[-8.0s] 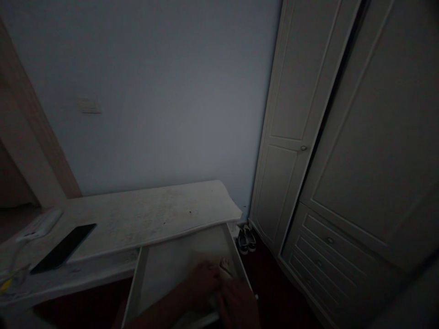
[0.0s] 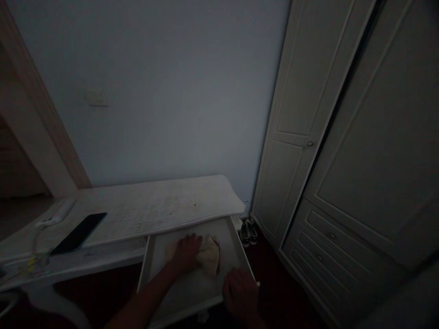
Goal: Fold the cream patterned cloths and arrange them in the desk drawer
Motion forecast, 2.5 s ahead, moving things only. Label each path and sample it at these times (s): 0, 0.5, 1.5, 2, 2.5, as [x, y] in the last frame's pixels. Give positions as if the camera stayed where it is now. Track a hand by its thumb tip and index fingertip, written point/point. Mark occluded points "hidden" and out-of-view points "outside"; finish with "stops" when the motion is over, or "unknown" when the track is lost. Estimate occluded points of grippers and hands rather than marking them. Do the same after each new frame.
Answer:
cream patterned cloth: [204, 254] [212, 253] [205, 270] [191, 276] [244, 287]
left hand: [199, 268]/[202, 239] [210, 259]/[222, 246] [220, 292]/[225, 287] [182, 299]/[198, 274] [231, 308]/[240, 280]
right hand: [229, 278]/[226, 283] [229, 279]/[226, 282] [228, 280]/[224, 280] [228, 278]/[226, 284] [245, 280]/[246, 271]

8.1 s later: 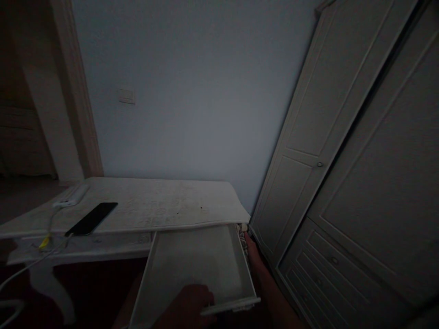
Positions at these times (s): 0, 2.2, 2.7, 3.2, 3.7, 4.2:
right hand: [243, 232]/[239, 238] [243, 249]/[240, 256] [244, 234]/[241, 236] [244, 250]/[242, 255] [244, 237]/[242, 239] [241, 239]/[240, 236]

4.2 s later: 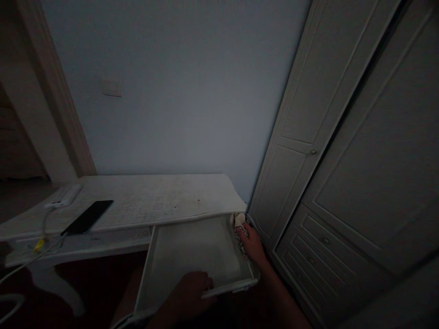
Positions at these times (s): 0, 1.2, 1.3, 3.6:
cream patterned cloth: [239, 228] [232, 222] [232, 223] [193, 255]
left hand: [213, 302]/[212, 293] [212, 301]/[210, 290] [211, 301]/[211, 289] [213, 299]/[212, 284]
right hand: [238, 228]/[238, 225] [232, 226]/[234, 222] [231, 227]/[235, 217] unknown

